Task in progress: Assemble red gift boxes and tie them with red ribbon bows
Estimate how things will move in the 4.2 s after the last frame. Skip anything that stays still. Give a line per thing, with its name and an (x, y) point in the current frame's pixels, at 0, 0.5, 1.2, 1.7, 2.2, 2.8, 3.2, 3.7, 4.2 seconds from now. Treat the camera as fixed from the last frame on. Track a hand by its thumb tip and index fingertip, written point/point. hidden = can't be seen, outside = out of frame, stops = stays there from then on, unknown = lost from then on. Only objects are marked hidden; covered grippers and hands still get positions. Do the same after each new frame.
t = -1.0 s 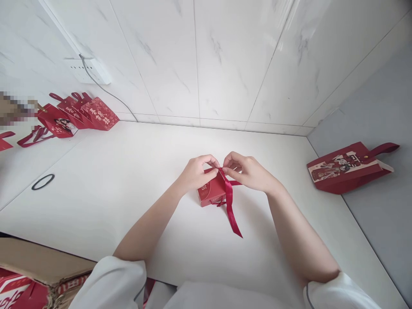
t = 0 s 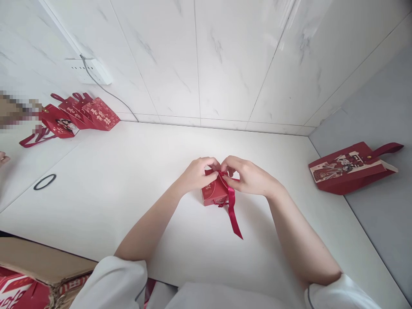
red satin ribbon: (230, 195) (233, 193) (229, 194) (232, 189) (223, 174) (192, 163) (200, 173) (227, 172) (227, 178)
left hand: (215, 173)/(222, 173) (214, 177)/(216, 177) (219, 175)/(218, 177) (221, 177)/(220, 176) (214, 168)/(215, 169) (176, 156)/(179, 147) (196, 168)/(196, 162) (223, 173)/(222, 153) (212, 196)/(202, 171)
right hand: (229, 177)/(225, 176) (232, 177)/(228, 177) (232, 177)/(226, 177) (234, 176)/(233, 177) (235, 183)/(236, 185) (235, 188)/(235, 189) (234, 156)/(230, 155) (226, 171)/(223, 175) (230, 179)/(237, 191)

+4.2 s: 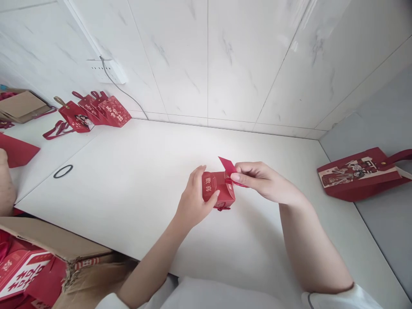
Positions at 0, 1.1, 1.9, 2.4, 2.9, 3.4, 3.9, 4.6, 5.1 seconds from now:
small red gift box: (218, 190) (211, 199) (208, 192) (209, 194) stops
red satin ribbon: (232, 173) (203, 184) (194, 179) (201, 179) (197, 189) (199, 184) (200, 185) (203, 189) (203, 182)
left hand: (216, 192)/(207, 167) (197, 182)/(206, 190) (150, 177)/(153, 181) (196, 179)/(197, 182) (195, 180)/(197, 193) (187, 183)/(182, 194) (177, 180)/(175, 192) (193, 185)/(182, 195) (195, 172)/(196, 183)
right hand: (235, 174)/(241, 187) (204, 193)/(219, 199) (242, 174)/(237, 177) (213, 177)/(208, 178) (220, 180)/(211, 189) (233, 179)/(233, 181) (232, 193)/(231, 198) (221, 177)/(226, 181) (218, 179)/(218, 177)

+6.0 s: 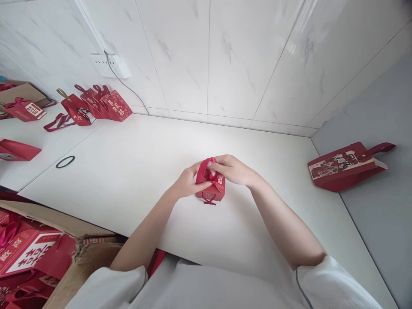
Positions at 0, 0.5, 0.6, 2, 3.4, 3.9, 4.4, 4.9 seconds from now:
small red gift box: (210, 183) (218, 175) (218, 176) (215, 173) stops
red satin ribbon: (207, 167) (221, 154) (229, 149) (245, 128) (233, 156) (221, 157) (216, 163) (220, 167)
left hand: (212, 182)/(213, 170) (220, 173)/(221, 160) (220, 174)/(221, 159) (233, 145)/(235, 150) (218, 151)/(232, 149) (216, 152)/(218, 148) (192, 161)/(191, 167) (173, 154)/(167, 151)
right hand: (209, 162)/(216, 175) (226, 147)/(234, 163) (234, 141)/(239, 158) (252, 98)/(255, 93) (230, 153)/(223, 148) (242, 144)/(240, 144) (262, 157)/(261, 158) (259, 168)/(255, 174)

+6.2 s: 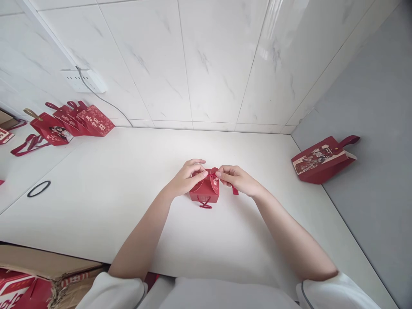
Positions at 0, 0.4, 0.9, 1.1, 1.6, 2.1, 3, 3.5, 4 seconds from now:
small red gift box: (205, 187) (204, 188) (203, 188) (200, 189) (203, 184) (204, 187) (211, 188) (212, 190) (214, 191)
red satin ribbon: (214, 175) (213, 178) (208, 182) (209, 178) (212, 168) (215, 170) (213, 172) (216, 178) (223, 180)
left hand: (207, 172)/(206, 180) (204, 174)/(201, 182) (198, 188)/(194, 192) (205, 176)/(201, 182) (210, 162)/(211, 163) (213, 171)/(212, 165) (213, 167)/(214, 178) (218, 179)/(218, 174) (212, 175)/(219, 177)
right hand: (217, 172)/(222, 182) (219, 175)/(221, 184) (220, 174)/(222, 183) (220, 174)/(220, 182) (231, 165)/(227, 172) (220, 167)/(217, 168) (217, 172)/(218, 172) (225, 178)/(218, 179) (221, 169)/(215, 169)

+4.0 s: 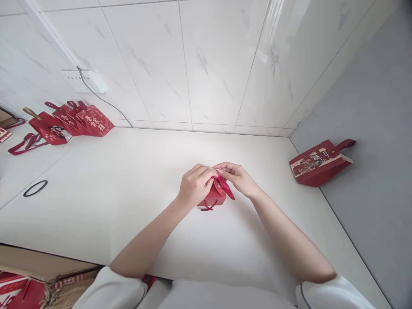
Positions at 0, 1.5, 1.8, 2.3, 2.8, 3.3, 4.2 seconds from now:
left hand: (210, 176)/(218, 179) (207, 181)/(205, 189) (210, 180)/(211, 184) (210, 185)/(212, 173) (190, 174)/(190, 179) (211, 191)/(206, 189) (210, 180)/(211, 183)
right hand: (219, 171)/(214, 171) (224, 178)/(225, 181) (222, 182)/(223, 181) (224, 180)/(226, 182) (241, 180)/(246, 186) (225, 177)/(226, 189) (231, 177)/(230, 185)

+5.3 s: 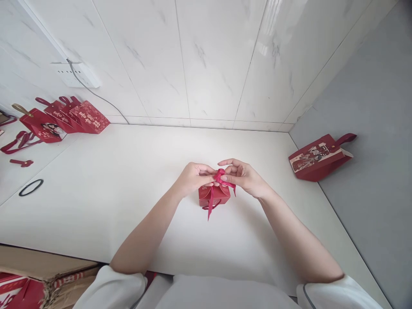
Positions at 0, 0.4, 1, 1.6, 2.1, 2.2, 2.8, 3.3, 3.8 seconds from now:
left hand: (221, 179)/(221, 176) (220, 172)/(224, 176) (220, 184)/(223, 175) (216, 177)/(220, 179) (216, 179)/(214, 180) (216, 176)/(215, 177) (203, 183)/(199, 190) (216, 186)/(211, 190) (212, 182)/(210, 186)
right hand: (224, 178)/(221, 168) (224, 177)/(225, 177) (227, 182)/(221, 185) (224, 173)/(220, 179) (222, 175)/(221, 179) (222, 175)/(220, 179) (234, 172)/(236, 179) (236, 166)/(231, 167) (229, 183)/(228, 186)

